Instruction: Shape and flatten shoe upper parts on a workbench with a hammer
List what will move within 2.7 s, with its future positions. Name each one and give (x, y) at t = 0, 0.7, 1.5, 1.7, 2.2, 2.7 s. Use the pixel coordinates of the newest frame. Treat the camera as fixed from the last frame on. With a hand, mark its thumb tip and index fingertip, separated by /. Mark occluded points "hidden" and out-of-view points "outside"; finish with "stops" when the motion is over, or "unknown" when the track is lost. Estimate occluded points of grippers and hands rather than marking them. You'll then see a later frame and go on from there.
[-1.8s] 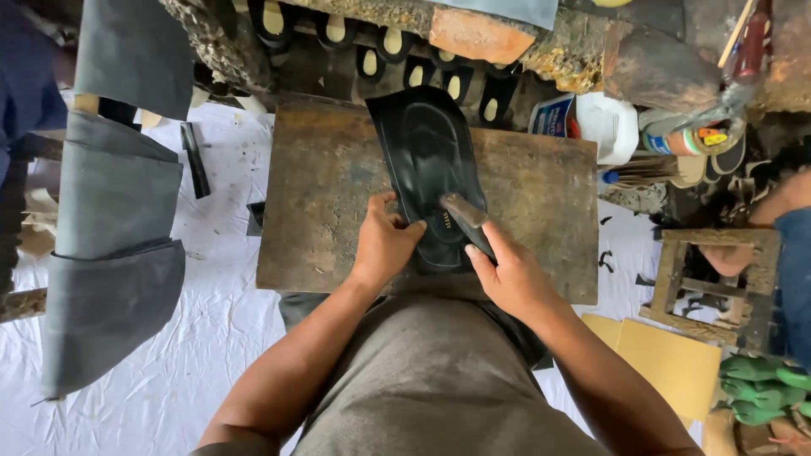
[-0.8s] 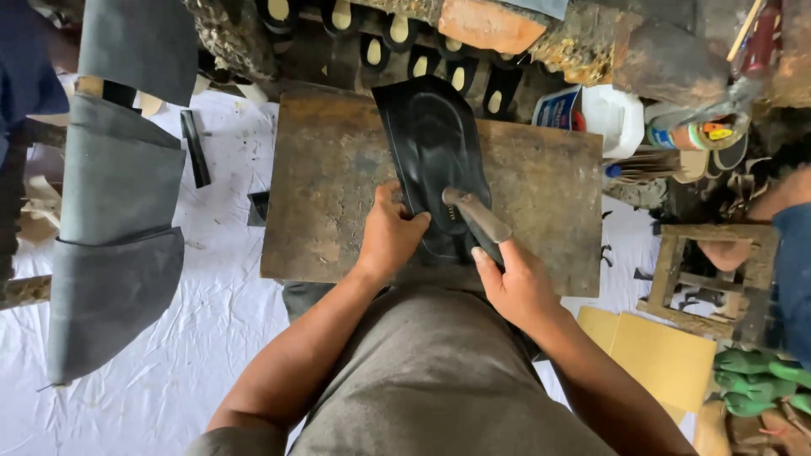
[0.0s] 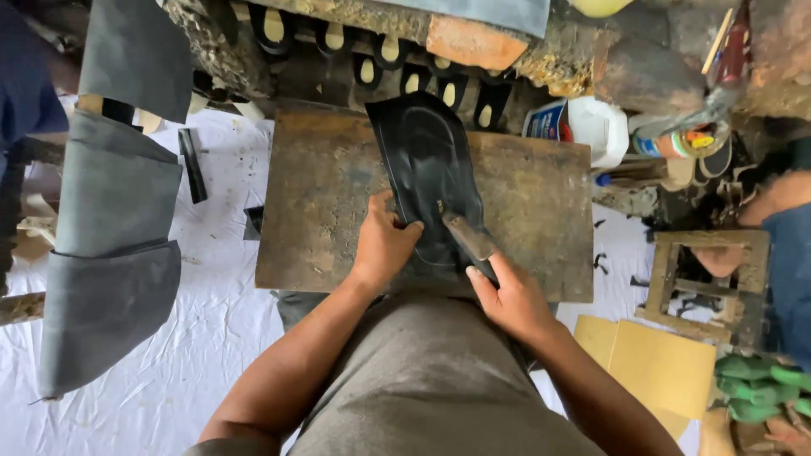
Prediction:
metal hammer with black handle: (471, 243) (490, 233) (486, 223) (481, 227) (486, 229) (547, 240)
left hand: (416, 225)/(389, 196) (415, 222)/(386, 195) (415, 217)/(390, 197) (416, 219)/(392, 198) (414, 218)/(390, 197) (409, 210)/(406, 212)
right hand: (471, 271)/(477, 251) (481, 256)/(491, 239) (481, 250)/(483, 245) (475, 255)/(482, 242) (477, 256)/(476, 259) (548, 266)/(566, 241)

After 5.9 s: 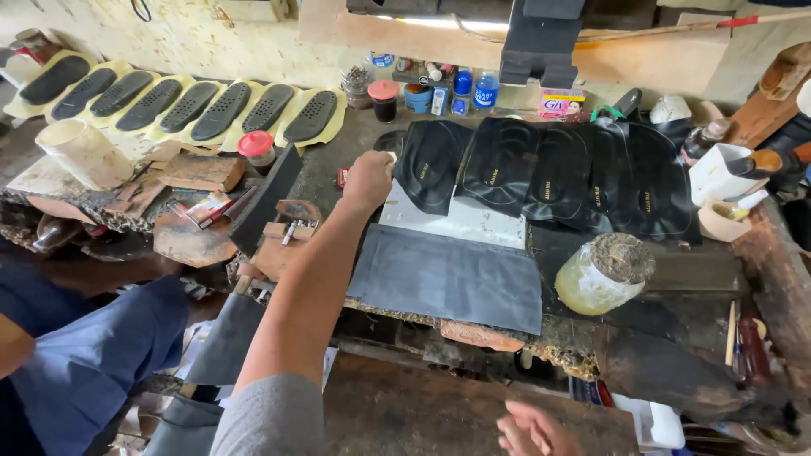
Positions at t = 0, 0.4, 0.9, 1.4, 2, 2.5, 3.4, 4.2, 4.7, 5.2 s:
black perforated sole with cream heel patch: (389, 143) (383, 134) (360, 127) (373, 221) (484, 361) outside stops
black leather sheet with traced outline and grey back: (446, 276) (446, 276) (446, 276) (446, 276) (446, 276) (446, 276) (433, 264) (556, 369) (465, 353) (404, 334)
left hand: (388, 163)/(392, 161) (382, 169)/(384, 169) (363, 155)/(364, 155) (282, 279)/(289, 284) (401, 430)/(423, 424) (345, 447)/(356, 427) (346, 429)/(342, 403) (482, 424)/(505, 345) (462, 390)/(444, 381) (346, 332)/(352, 323)

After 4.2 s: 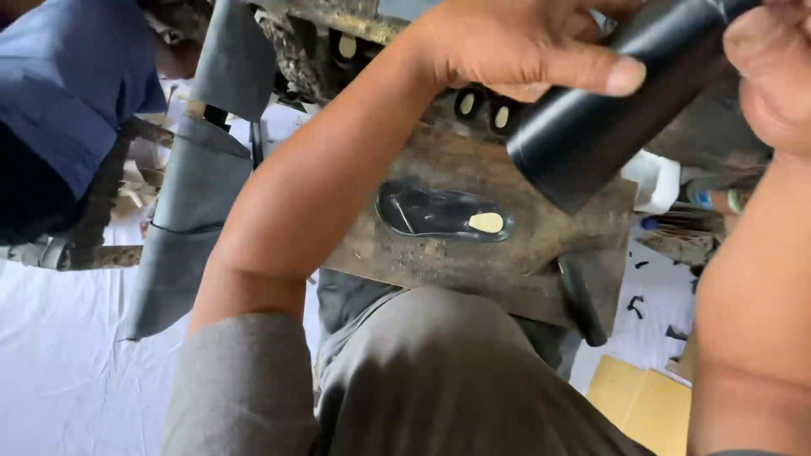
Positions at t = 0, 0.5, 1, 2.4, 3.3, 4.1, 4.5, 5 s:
black leather sheet with traced outline and grey back: (627, 108) (538, 87) (481, 53) (492, 204) (483, 219) (489, 173) (486, 206) (488, 203)
left hand: (629, 77)/(642, 21) (608, 42)/(581, 36) outside (458, 199)/(449, 176) (477, 216)/(461, 212) (476, 184)/(467, 167) (475, 213)/(463, 199) (477, 213)/(464, 195)
right hand: (740, 19)/(762, 13) (580, 149)/(576, 121) (568, 154)/(554, 128) (533, 213)/(541, 197) (521, 224)/(516, 212) (513, 190)/(522, 165) (510, 220)/(521, 205) (517, 220)/(524, 209)

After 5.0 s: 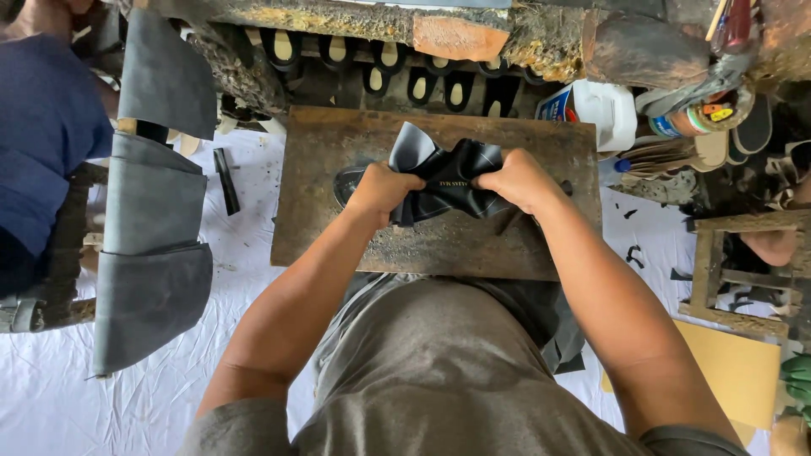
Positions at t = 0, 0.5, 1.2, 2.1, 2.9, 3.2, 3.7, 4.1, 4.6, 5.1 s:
black leather sheet with traced outline and grey back: (445, 179) (443, 173) (443, 160) (443, 167) (441, 184) (442, 185) (434, 182) (415, 188) (426, 181) (412, 185)
left hand: (432, 188)/(417, 175) (425, 182)/(407, 168) (427, 169)/(405, 158) (425, 181)/(406, 166) (423, 194)/(412, 177) (417, 193)/(414, 174) (409, 186)/(390, 172) (363, 178)/(352, 184) (372, 156)/(363, 163) (339, 189)/(329, 196)
right hand: (474, 187)/(479, 176) (469, 179)/(476, 165) (465, 169)/(469, 149) (465, 177)/(476, 165) (464, 184)/(474, 177) (464, 184)/(478, 172) (456, 186)/(478, 166) (454, 189)/(478, 169) (455, 188)/(475, 163) (464, 193)/(484, 168)

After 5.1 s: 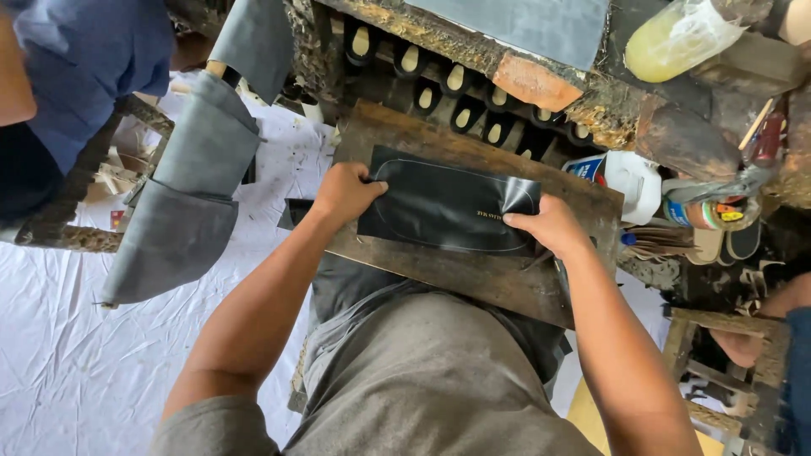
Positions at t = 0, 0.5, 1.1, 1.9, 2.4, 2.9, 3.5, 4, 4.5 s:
black leather sheet with traced outline and grey back: (450, 203) (449, 206) (449, 210) (451, 208) (448, 207) (443, 207) (441, 167) (455, 213) (457, 221)
left hand: (380, 187)/(367, 191) (382, 189)/(365, 169) (432, 184)/(440, 162) (461, 264)/(473, 215) (440, 266)/(450, 251) (432, 265)/(438, 254) (418, 252)/(416, 234) (451, 183)/(445, 165) (446, 206)/(453, 202)
right hand: (500, 222)/(519, 205) (502, 224)/(517, 210) (531, 196)/(540, 197) (492, 188)/(506, 160) (466, 200)/(469, 172) (446, 194)/(447, 172) (472, 169)/(498, 172) (476, 249)/(475, 254) (425, 261)/(437, 217)

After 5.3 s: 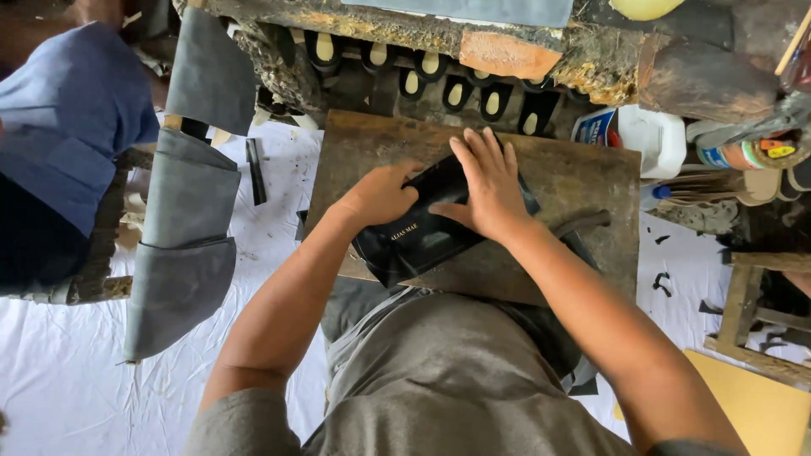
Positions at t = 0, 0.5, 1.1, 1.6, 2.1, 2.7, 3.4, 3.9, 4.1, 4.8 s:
black leather sheet with traced outline and grey back: (441, 218) (441, 214) (440, 215) (442, 208) (443, 196) (448, 192) (448, 190) (447, 197) stops
left hand: (413, 190)/(426, 171) (427, 211)/(425, 169) (424, 204)/(426, 161) (425, 203)/(429, 157) (482, 266)/(467, 206) (478, 265)/(465, 195) (476, 265)/(465, 186) (473, 282)/(475, 217) (471, 282)/(474, 218) (466, 278)/(471, 220)
right hand: (427, 209)/(450, 141) (412, 210)/(421, 130) (443, 188)/(480, 115) (458, 187)/(494, 123) (511, 171)/(531, 152) (480, 197)/(526, 139) (461, 207)/(497, 131) (490, 205)/(536, 134) (478, 205)/(530, 137) (468, 183)/(515, 115)

